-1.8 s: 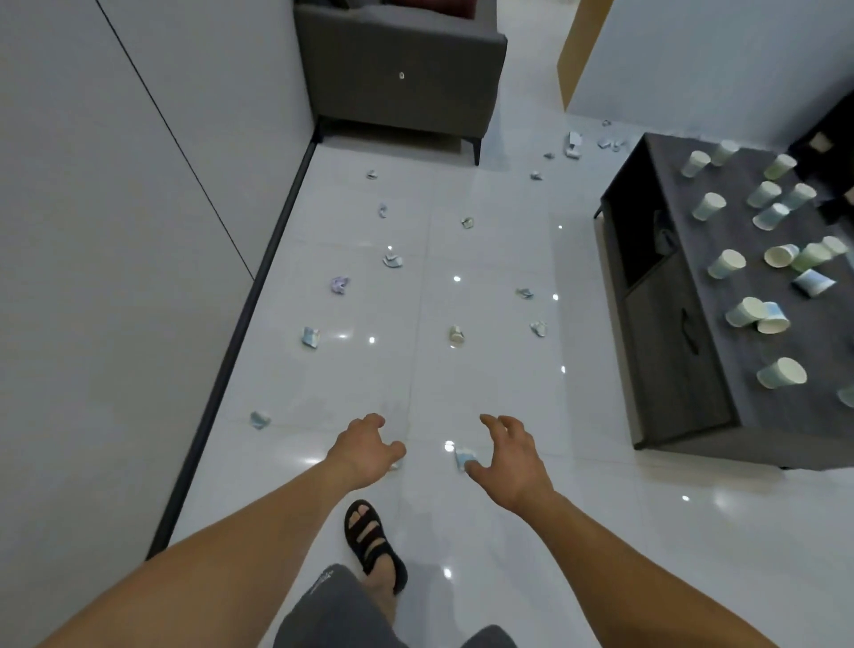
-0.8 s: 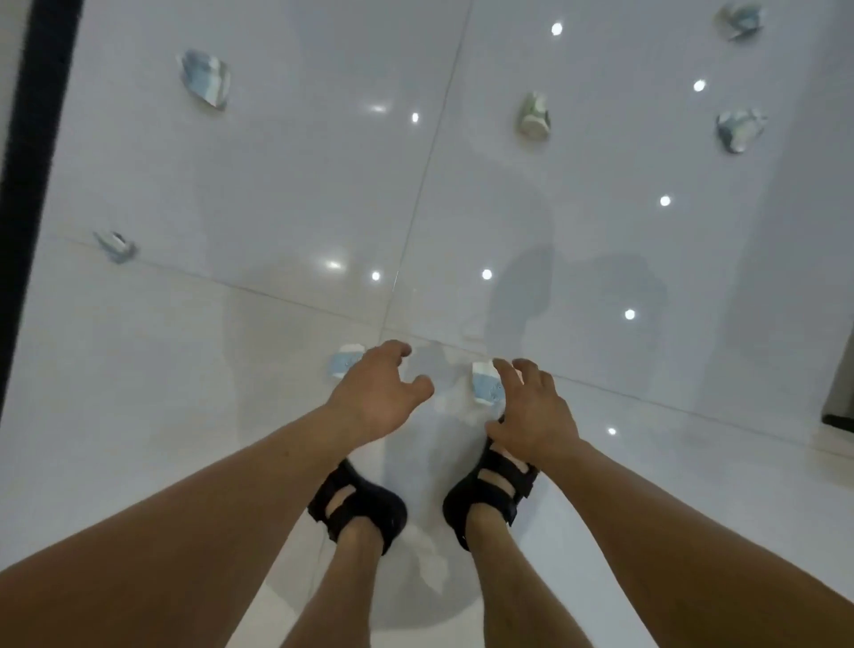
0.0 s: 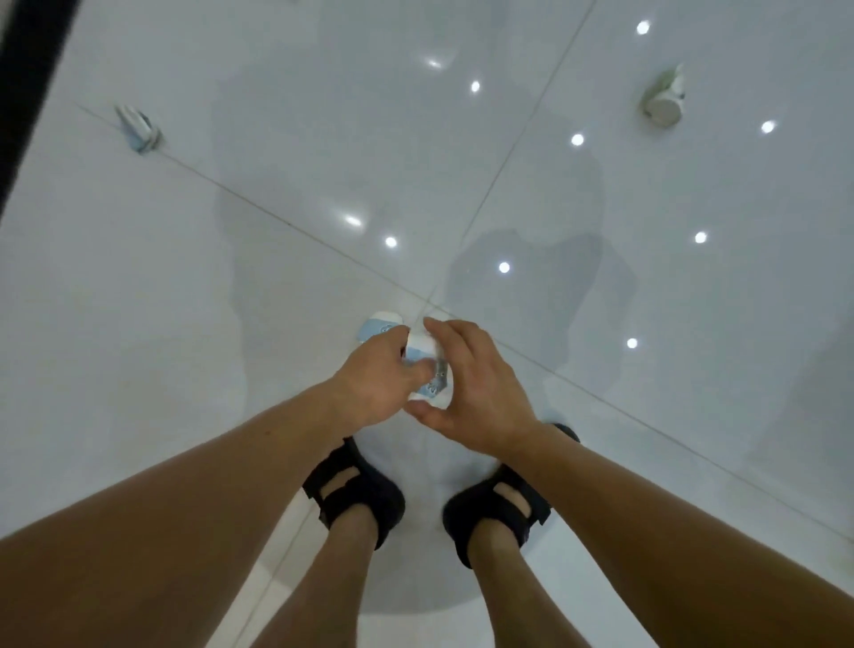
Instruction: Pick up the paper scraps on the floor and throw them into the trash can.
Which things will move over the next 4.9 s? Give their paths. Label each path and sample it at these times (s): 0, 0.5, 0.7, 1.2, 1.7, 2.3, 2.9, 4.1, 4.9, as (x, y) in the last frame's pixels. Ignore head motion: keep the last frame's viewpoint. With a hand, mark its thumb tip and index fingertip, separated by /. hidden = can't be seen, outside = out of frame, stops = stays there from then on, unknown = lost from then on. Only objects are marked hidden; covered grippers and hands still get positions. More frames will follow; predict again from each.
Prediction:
crushed blue and white paper cup: (430, 367) (275, 365) (276, 369) outside hidden hidden hidden hidden hidden
crushed blue and white paper cup: (378, 327) (376, 342) (375, 348) (93, 295) hidden hidden hidden hidden hidden
left hand: (433, 360)/(430, 346) (277, 367)/(274, 364) (274, 371)/(273, 368) outside unknown
right hand: (406, 403)/(431, 323) (372, 363)/(354, 312) (377, 356)/(366, 332) (23, 342)/(5, 237) unknown

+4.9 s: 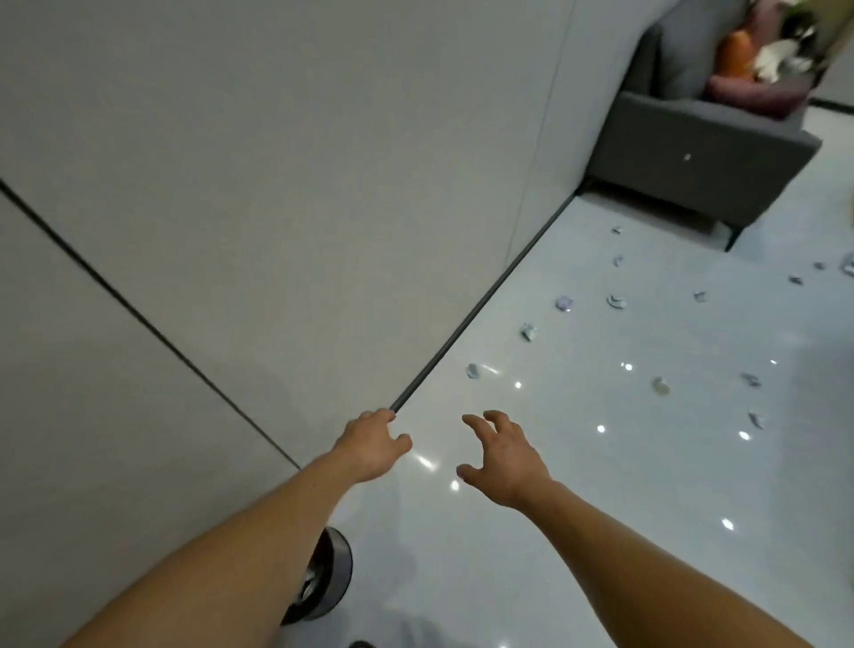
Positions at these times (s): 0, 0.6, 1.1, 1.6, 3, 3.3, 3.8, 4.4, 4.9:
crumpled white and blue paper scrap: (757, 420) (757, 420) (757, 420) (757, 420) (757, 420) (757, 419) (757, 380) (724, 397) (750, 329)
crumpled blue and white paper scrap: (751, 379) (751, 379) (751, 379) (751, 379) (751, 379) (751, 379) (751, 379) (746, 388) (768, 324)
left hand: (408, 437)/(389, 413) (736, 406)/(703, 378) outside/(840, 303) outside (769, 387)/(751, 388) (757, 404)/(740, 405) (759, 376)/(754, 378) (724, 393)/(718, 394) (754, 326)/(743, 326)
right hand: (457, 465)/(467, 412) (781, 451)/(801, 409) outside outside (774, 413)/(772, 402) (759, 421)/(760, 415) (759, 383)/(751, 368) (750, 388)/(746, 383) (770, 325)/(759, 318)

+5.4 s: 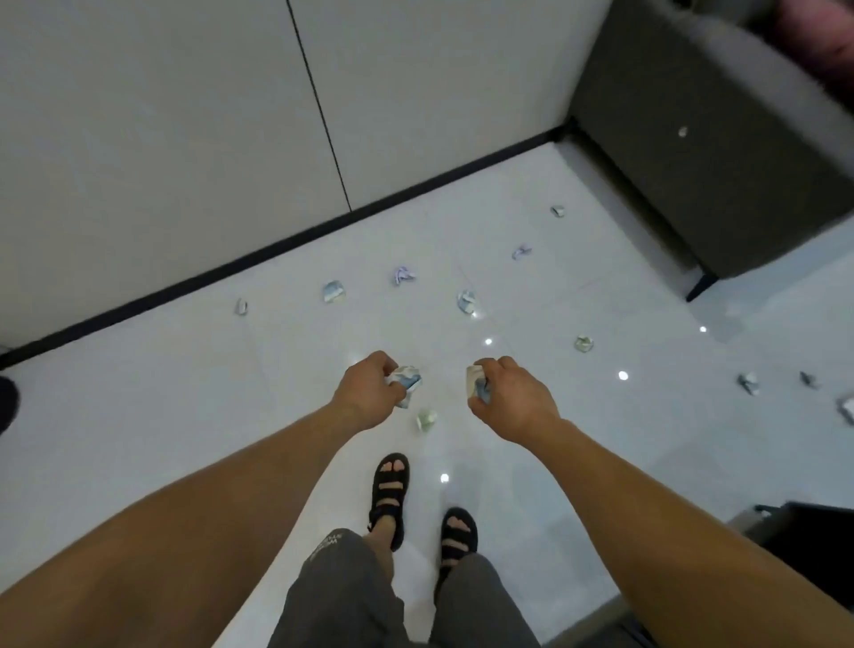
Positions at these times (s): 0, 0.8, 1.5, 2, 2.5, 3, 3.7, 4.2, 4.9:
crumpled white and blue paper scrap: (406, 382) outside outside outside outside outside hidden hidden hidden
crumpled blue and white paper scrap: (476, 382) outside outside outside outside outside hidden hidden hidden
left hand: (400, 385)/(395, 374) outside outside outside outside outside outside outside outside
right hand: (473, 393)/(476, 362) outside outside outside outside outside outside outside outside

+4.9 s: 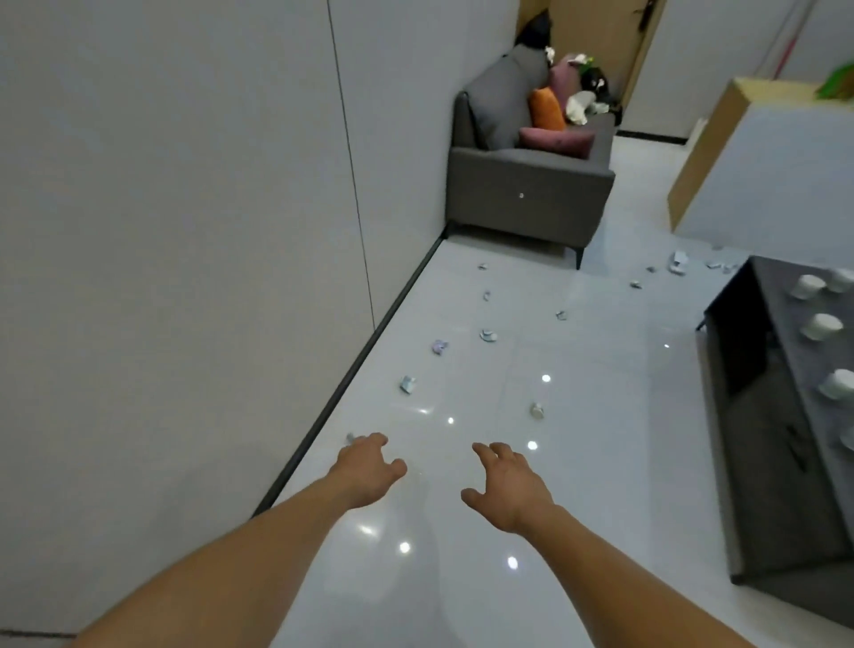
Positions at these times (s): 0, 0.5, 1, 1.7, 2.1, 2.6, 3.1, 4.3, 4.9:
crushed green and white paper cup: (536, 410) (536, 410) (536, 410) (536, 410) (536, 410) (511, 395) (445, 374) (413, 415) (381, 431)
flattened blue and white paper cup: (407, 385) (407, 385) (407, 385) (407, 385) (407, 385) (407, 385) (407, 385) (417, 397) (378, 392)
left hand: (401, 459)/(382, 435) (507, 340)/(491, 331) (529, 291)/(512, 290) (528, 344)/(514, 346) (515, 394)/(506, 396) (510, 386)/(503, 391) (444, 372)/(446, 374) (409, 415)/(411, 417) (382, 428)/(386, 432)
right hand: (464, 487)/(477, 441) (548, 368)/(559, 344) (569, 321)/(571, 305) (556, 362)/(553, 351) (540, 415)/(533, 396) (512, 401)/(505, 386) (461, 376)/(441, 362) (423, 394)/(405, 395) (388, 385)/(358, 395)

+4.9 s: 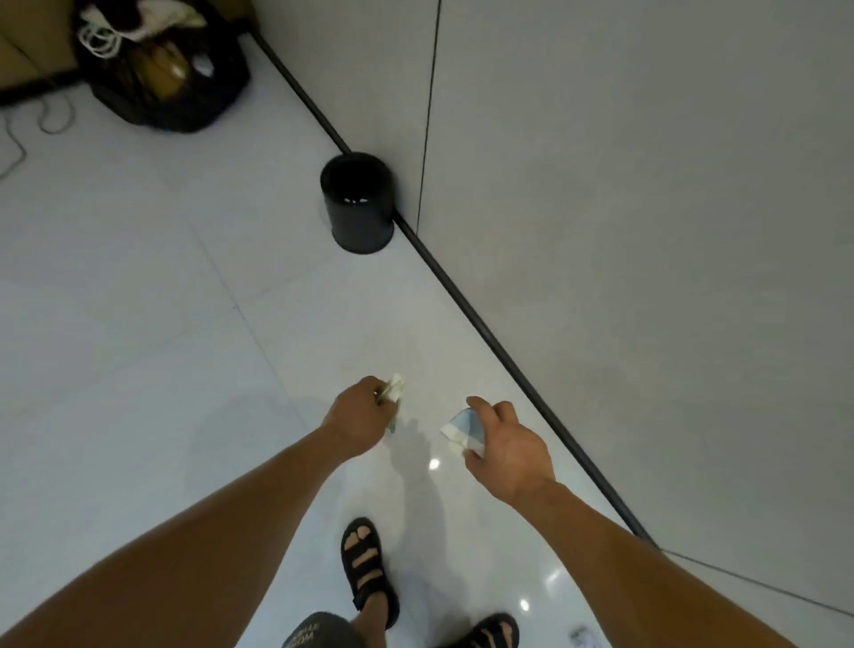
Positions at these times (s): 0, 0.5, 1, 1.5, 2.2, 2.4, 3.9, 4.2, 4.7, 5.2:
crushed green and white paper cup: (392, 394) (296, 273) (274, 75) outside (332, 71) (341, 107) hidden hidden hidden hidden
flattened blue and white paper cup: (464, 430) (370, 300) (335, 111) (297, 16) (355, 92) (352, 126) hidden hidden hidden hidden
left hand: (391, 395)/(388, 401) (287, 272)/(289, 276) (263, 66)/(264, 80) outside (333, 63)/(325, 74) (340, 103)/(334, 112) (354, 115)/(401, 128) (385, 195)/(433, 207) (540, 310)/(558, 313) (576, 406)/(580, 397)
right hand: (465, 449)/(472, 397) (364, 318)/(373, 260) (335, 124)/(337, 76) (290, 23)/outside (348, 88)/(373, 84) (346, 121)/(370, 122) (309, 193)/(365, 224) (332, 287)/(391, 334) (467, 377)/(521, 423) (535, 454)/(565, 477)

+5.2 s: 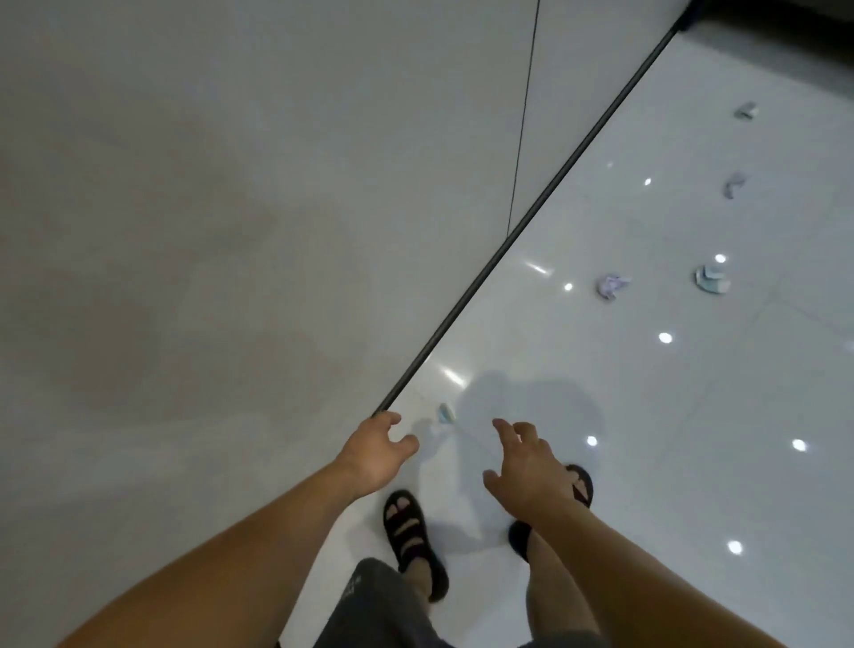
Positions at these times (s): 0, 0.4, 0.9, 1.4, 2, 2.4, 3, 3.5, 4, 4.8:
small folded blue and white paper scrap: (446, 413) (446, 413) (453, 418) (547, 384) (602, 275) (568, 272) (570, 258) (611, 139) (616, 320) outside
crumpled purple paper ball: (611, 286) (611, 286) (611, 286) (611, 286) (611, 286) (611, 286) (615, 268) (674, 128) (690, 188) outside
left hand: (414, 438)/(398, 419) (441, 403)/(432, 393) (444, 406)/(435, 400) (561, 370)/(552, 366) (627, 274)/(611, 271) (590, 273)/(574, 268) (592, 254)/(572, 254) (654, 115)/(607, 127) (672, 265)/(583, 305) unknown
right hand: (485, 467)/(497, 416) (451, 425)/(462, 399) (457, 421)/(457, 416) (544, 392)/(551, 378) (639, 304)/(658, 279) (613, 289)/(622, 261) (618, 272)/(614, 254) (681, 138)/(657, 106) (726, 201)/(635, 157) outside

